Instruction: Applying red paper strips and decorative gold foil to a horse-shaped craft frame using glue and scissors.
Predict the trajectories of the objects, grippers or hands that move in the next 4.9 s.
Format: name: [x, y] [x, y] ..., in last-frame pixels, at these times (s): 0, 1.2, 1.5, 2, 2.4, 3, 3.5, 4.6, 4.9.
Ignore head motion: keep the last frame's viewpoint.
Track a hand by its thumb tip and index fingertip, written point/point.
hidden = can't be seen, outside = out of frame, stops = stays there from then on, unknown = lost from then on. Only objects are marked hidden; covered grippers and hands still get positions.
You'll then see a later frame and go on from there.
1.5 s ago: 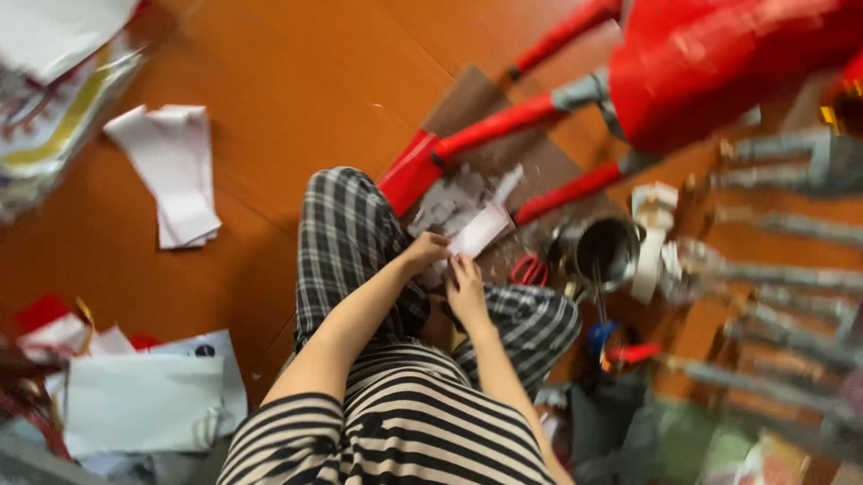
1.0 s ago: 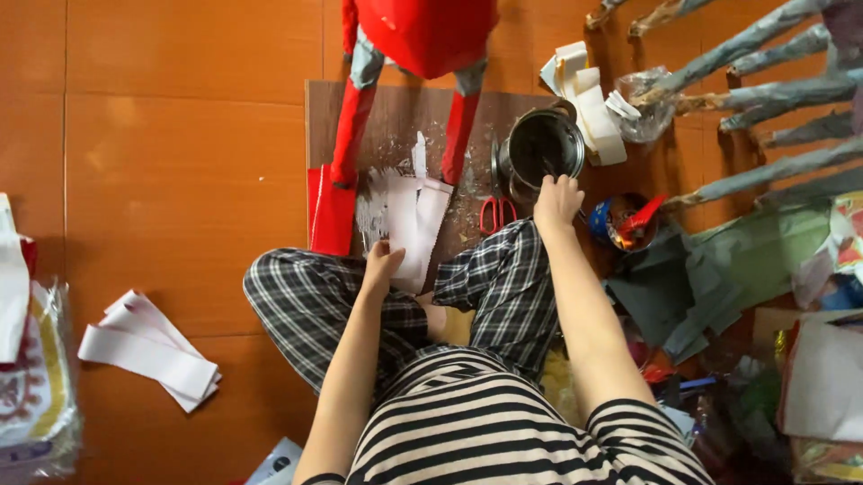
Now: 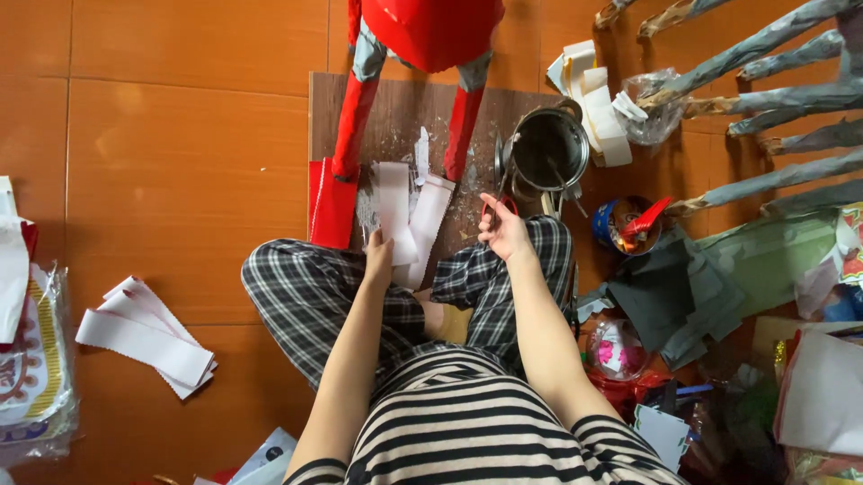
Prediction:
red paper strip with white back: [394, 210] [391, 208] [390, 204] [392, 205] [393, 208] [390, 211] [391, 199] [466, 216] [518, 190]
thin glue spreading stick: [487, 206] [398, 210] [407, 263] [443, 278] [389, 183] [393, 182] [506, 215] hidden hidden
left hand: [394, 238]/[389, 223] [394, 242]/[401, 237] [388, 234]/[395, 233] [391, 236]/[398, 232] [393, 237]/[400, 233] [394, 242]/[401, 238] [395, 231]/[401, 224] [422, 201]/[419, 185] [504, 201]/[501, 112]
right hand: [499, 199]/[482, 194] [429, 242]/[411, 221] [444, 292]/[435, 277] [456, 285]/[452, 276] [413, 213]/[404, 197] [414, 212]/[406, 197] [507, 227]/[509, 217] [549, 189]/[542, 188] [591, 190]/[580, 188]

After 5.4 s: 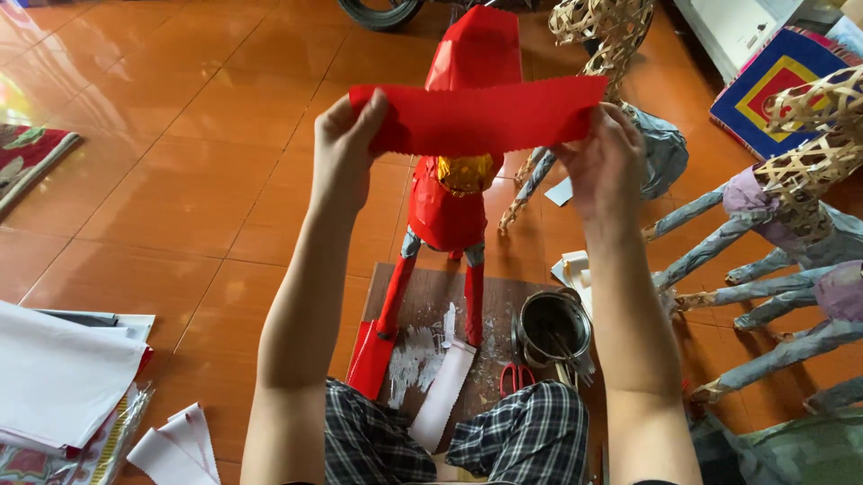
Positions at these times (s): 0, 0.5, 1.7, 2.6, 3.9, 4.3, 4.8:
red paper-covered horse figure: [449, 202] [449, 202] [456, 174] [457, 163] [454, 260] stops
red paper strip with white back: [477, 117] [463, 121] [457, 133] [459, 133] hidden hidden hidden
wide red paper strip with white back: [442, 395] [442, 395] [442, 395] [442, 395] [453, 399] [450, 391] [428, 378]
thin glue spreading stick: hidden hidden hidden hidden [560, 351] [562, 348] [524, 381]
left hand: [380, 99]/[393, 101] [381, 74]/[391, 113] [426, 97]/[423, 88] [432, 146]/[422, 116] [440, 442]/[423, 422] [426, 419]/[426, 417] [425, 415]/[426, 419]
right hand: [598, 112]/[587, 106] [544, 111]/[520, 102] [512, 123]/[510, 108] [454, 182]/[470, 159] [562, 372]/[568, 361] [572, 377]/[571, 361] [525, 392]/[518, 385]

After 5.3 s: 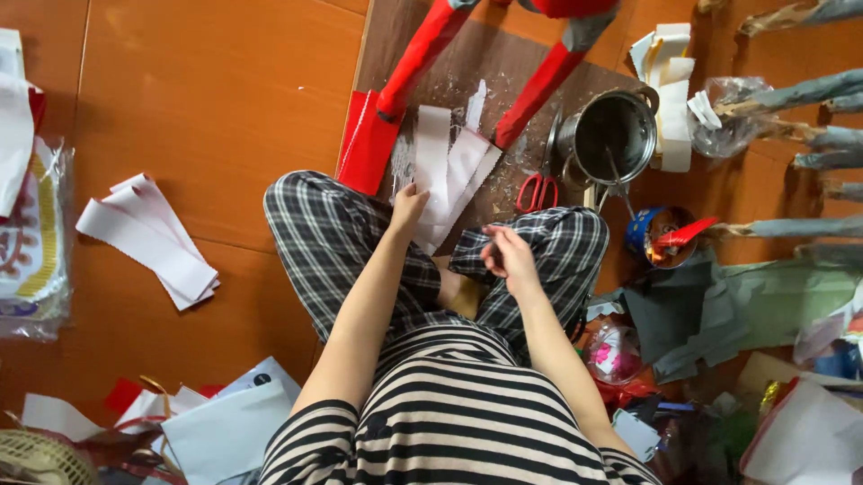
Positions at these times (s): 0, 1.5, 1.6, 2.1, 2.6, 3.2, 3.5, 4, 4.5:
wide red paper strip with white back: [431, 162] [430, 166] [432, 167] [428, 165] [436, 156] [497, 145] [499, 137] hidden hidden
thin glue spreading stick: [488, 245] [450, 168] [441, 147] [439, 144] [558, 181] hidden hidden hidden hidden
left hand: [429, 190]/[431, 185] [422, 192]/[432, 190] [423, 191]/[434, 189] [422, 192]/[432, 189] [428, 180]/[442, 174] [444, 132]/[461, 151] [518, 154]/[562, 100] unknown
right hand: [501, 230]/[489, 227] [468, 211]/[464, 190] [459, 193]/[454, 169] [451, 182]/[450, 160] [550, 207]/[554, 189] [516, 172]/[519, 158] [571, 158]/[563, 155] outside outside

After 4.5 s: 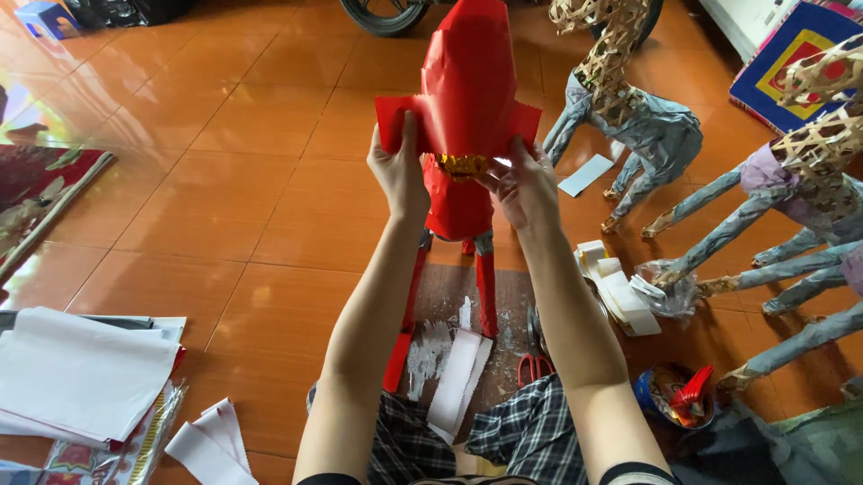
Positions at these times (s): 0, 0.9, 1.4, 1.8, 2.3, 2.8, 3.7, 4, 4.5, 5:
red paper-covered horse figure: [460, 182] [457, 176] [456, 179] [456, 180] [454, 184] [454, 162] [454, 164] [455, 170] [447, 205] [407, 207]
wide red paper strip with white back: [458, 128] [462, 135] [458, 138] [458, 139] [462, 136] [457, 144] [459, 143] [459, 149] [452, 157] [391, 155]
left hand: [407, 116]/[411, 112] [414, 108]/[411, 97] [423, 117]/[424, 105] [436, 127]/[428, 116] [412, 150]/[421, 133] [404, 119]/[440, 121] [438, 173]/[424, 136] [438, 178]/[428, 143] [447, 290]/[454, 283] [450, 246]/[422, 237]
right hand: [517, 137]/[509, 133] [499, 143]/[487, 134] [490, 136]/[483, 136] [478, 133]/[475, 128] [516, 144]/[518, 122] [459, 152]/[502, 116] [461, 175]/[501, 140] [467, 184]/[498, 136] [497, 363]/[495, 349] [517, 390]/[498, 377]

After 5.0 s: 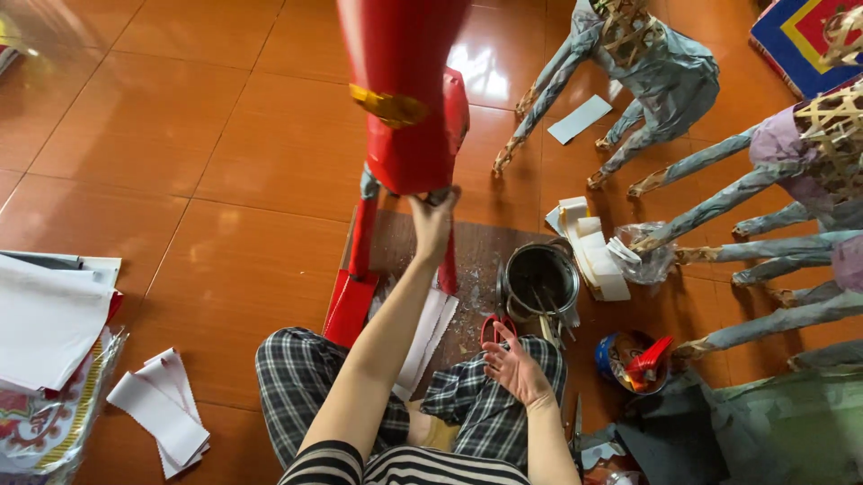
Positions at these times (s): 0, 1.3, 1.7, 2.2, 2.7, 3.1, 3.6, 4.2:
red paper-covered horse figure: [411, 135] [472, 244] [474, 249] [477, 255] [477, 260] [480, 264] [475, 264] [450, 254]
left hand: [457, 186]/[427, 172] [403, 297]/[399, 285] [403, 300]/[398, 288] [404, 303]/[398, 288] [403, 303]/[394, 294] [399, 304]/[393, 293] [396, 307]/[391, 295] [389, 308]/[387, 299]
right hand: [514, 338]/[495, 322] [490, 320]/[493, 316] [493, 325]/[502, 327] [493, 326]/[498, 328] [497, 324]/[504, 325] [503, 328]/[507, 324] [500, 343]/[504, 335] [513, 310]/[519, 294]

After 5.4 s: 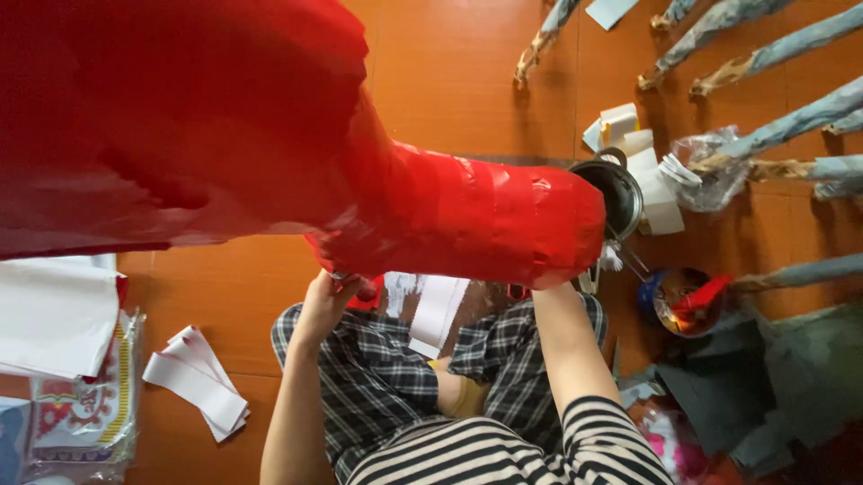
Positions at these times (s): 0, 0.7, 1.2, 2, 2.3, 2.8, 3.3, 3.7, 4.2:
red paper-covered horse figure: [445, 216] [417, 226] [409, 246] [428, 238] [426, 241] [436, 234] [453, 221] [470, 240] [478, 269]
left hand: [360, 282]/[361, 271] [365, 282]/[326, 246] [362, 279]/[344, 249] [367, 277]/[337, 248] [381, 309]/[380, 305] [477, 279]/[490, 258] [485, 273]/[494, 255] [446, 278]/[452, 262] [429, 326]/[405, 309]
right hand: [488, 157]/[495, 133] [498, 257]/[514, 234] [498, 247]/[512, 239] [495, 252]/[509, 242] [501, 269]/[509, 243] [505, 271]/[508, 264] [508, 273]/[510, 265] [521, 272]/[517, 259] [531, 267]/[543, 266]

